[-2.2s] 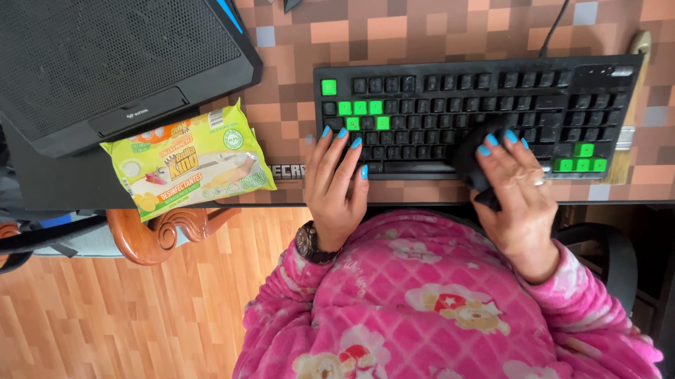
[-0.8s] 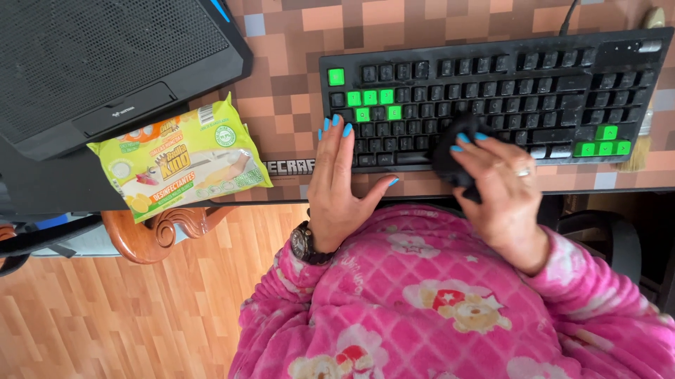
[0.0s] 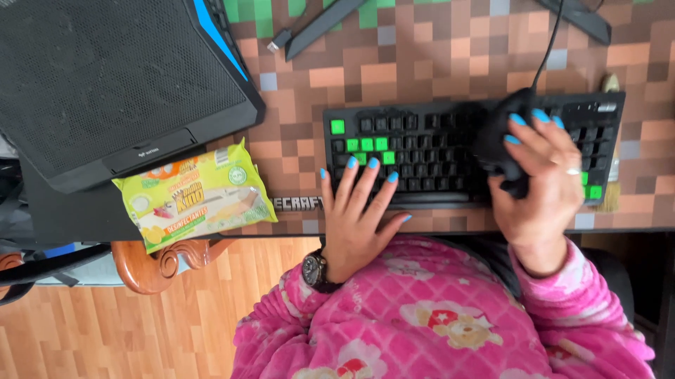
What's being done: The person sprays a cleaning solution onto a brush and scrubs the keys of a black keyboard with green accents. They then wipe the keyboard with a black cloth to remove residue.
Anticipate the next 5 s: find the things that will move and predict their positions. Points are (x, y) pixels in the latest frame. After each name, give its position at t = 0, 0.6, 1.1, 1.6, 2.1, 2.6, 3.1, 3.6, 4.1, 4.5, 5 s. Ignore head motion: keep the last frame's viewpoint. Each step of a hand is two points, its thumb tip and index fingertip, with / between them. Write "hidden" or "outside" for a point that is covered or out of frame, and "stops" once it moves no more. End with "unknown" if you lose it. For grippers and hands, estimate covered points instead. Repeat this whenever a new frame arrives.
black cloth: (504, 139) (411, 108) (457, 105) (442, 90) (420, 93) (357, 100) (365, 108) (373, 133) (349, 135) (394, 135) (452, 132)
black keyboard with green keys: (469, 154) (470, 147) (470, 147) (463, 147) (452, 145) (449, 140) (452, 144) (450, 145) (451, 146) (454, 146) (470, 147)
left hand: (410, 213)/(396, 179) (409, 206)/(391, 172) (407, 205)/(391, 174) (405, 204)/(389, 172) (402, 203)/(389, 171) (403, 204)/(389, 171) (401, 206)/(371, 174) (397, 206)/(349, 175) (386, 198)/(339, 178) (393, 205)/(340, 174) (397, 207)/(340, 172)
right hand: (507, 163)/(512, 145) (404, 146)/(394, 112) (459, 163)/(446, 117) (444, 103)/(425, 83) (421, 107)/(407, 90) (355, 113)/(344, 98) (382, 126)/(366, 111) (362, 163)/(358, 153) (332, 163)/(330, 159) (390, 155)/(367, 139) (448, 154)/(430, 138)

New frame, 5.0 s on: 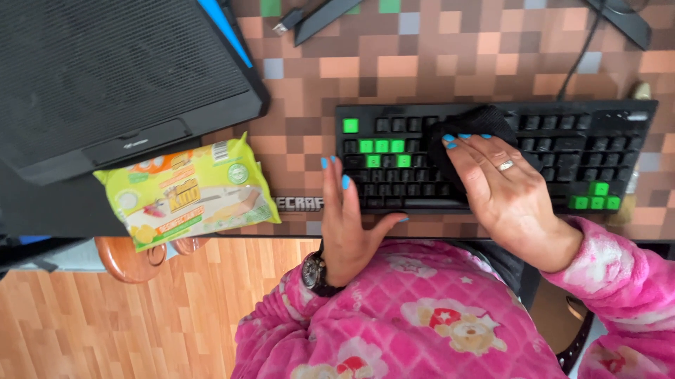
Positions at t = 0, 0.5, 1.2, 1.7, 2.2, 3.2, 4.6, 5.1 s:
black cloth: (475, 142) (540, 147) (512, 137) (398, 145) (499, 139) (646, 131) (651, 158) (672, 184)
left hand: (405, 213)/(351, 179) (404, 212)/(350, 179) (405, 212)/(354, 176) (392, 205)/(354, 174) (406, 213)/(356, 175) (453, 215)/(444, 181) stops
right hand: (468, 166)/(449, 147) (537, 171)/(509, 149) (494, 161)/(503, 131) (368, 165)/(352, 142) (479, 152)/(457, 143) (648, 172)/(634, 118) (645, 175)/(620, 139) (671, 211)/(642, 172)

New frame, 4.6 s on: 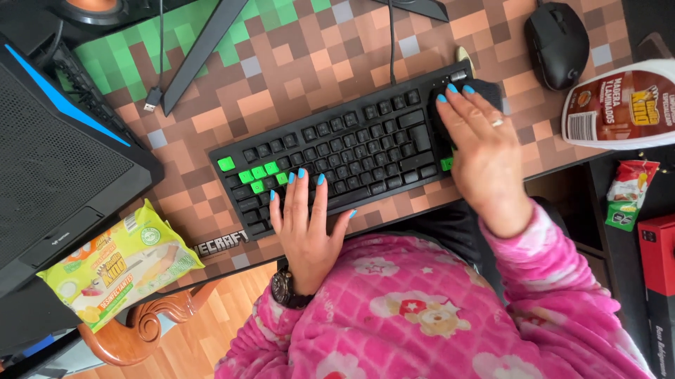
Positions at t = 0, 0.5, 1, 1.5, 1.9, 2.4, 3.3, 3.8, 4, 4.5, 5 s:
black cloth: (467, 108) (489, 125) (477, 156) (496, 127) (462, 110) (477, 157) (423, 149) (302, 188) (291, 191) (374, 158) (407, 141)
left hand: (352, 208)/(324, 180) (351, 207)/(323, 180) (351, 208)/(324, 181) (369, 202)/(361, 180) (369, 203)/(361, 183) (370, 202)/(360, 182) (305, 220)/(245, 202) (303, 221)/(235, 202) (297, 215)/(229, 203) (306, 220)/(236, 202) (303, 221)/(234, 207)
right hand: (471, 124)/(438, 102) (501, 147)/(463, 123) (482, 173)/(452, 161) (495, 148)/(465, 127) (480, 141)/(440, 104) (481, 177)/(445, 163) (416, 174)/(403, 141) (298, 204)/(268, 196) (276, 207)/(253, 202) (400, 193)/(350, 168) (400, 168)/(386, 132)

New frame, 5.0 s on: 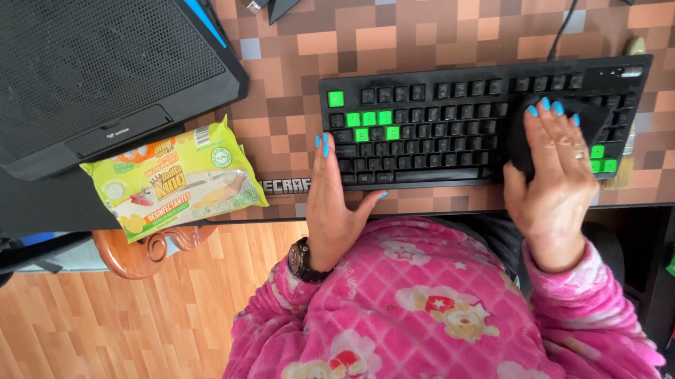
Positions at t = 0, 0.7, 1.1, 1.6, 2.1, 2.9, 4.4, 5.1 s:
black cloth: (551, 132) (381, 133) (386, 141) (514, 141) (570, 164) (372, 162) (457, 182) (400, 196)
black keyboard with green keys: (481, 124) (477, 123) (481, 122) (484, 121) (482, 123) (483, 118) (473, 136) (485, 133)
left hand: (384, 187)/(330, 152) (367, 187)/(318, 152) (366, 190)/(310, 154) (377, 188)/(313, 151) (377, 188)/(314, 150) (347, 181)/(310, 148) (338, 207)/(304, 150) (344, 184)/(303, 149)
right hand: (523, 159)/(529, 114) (358, 182)/(340, 133) (363, 170)/(342, 154) (521, 181)/(483, 141) (563, 171)/(556, 152) (360, 188)/(338, 169) (439, 218)/(427, 195) (388, 225)/(370, 213)

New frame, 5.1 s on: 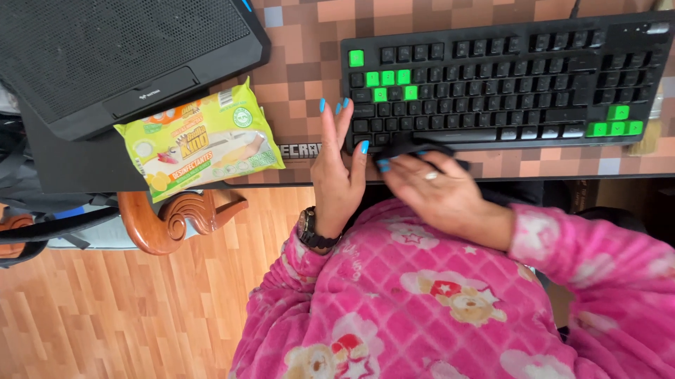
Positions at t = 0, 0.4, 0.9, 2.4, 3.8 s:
black cloth: (417, 158) (563, 157) (592, 31) (426, 44) (579, 90)
black keyboard with green keys: (504, 86) (512, 84) (513, 78) (519, 71) (505, 76)
left hand: (361, 145)/(323, 105) (364, 147)/(325, 109) (393, 154)/(331, 108) (417, 155)/(372, 100) (411, 147)/(364, 97)
right hand: (404, 186)/(386, 175) (549, 198)/(534, 157) (558, 73)/(580, 13) (396, 81)/(375, 60) (543, 136)/(522, 96)

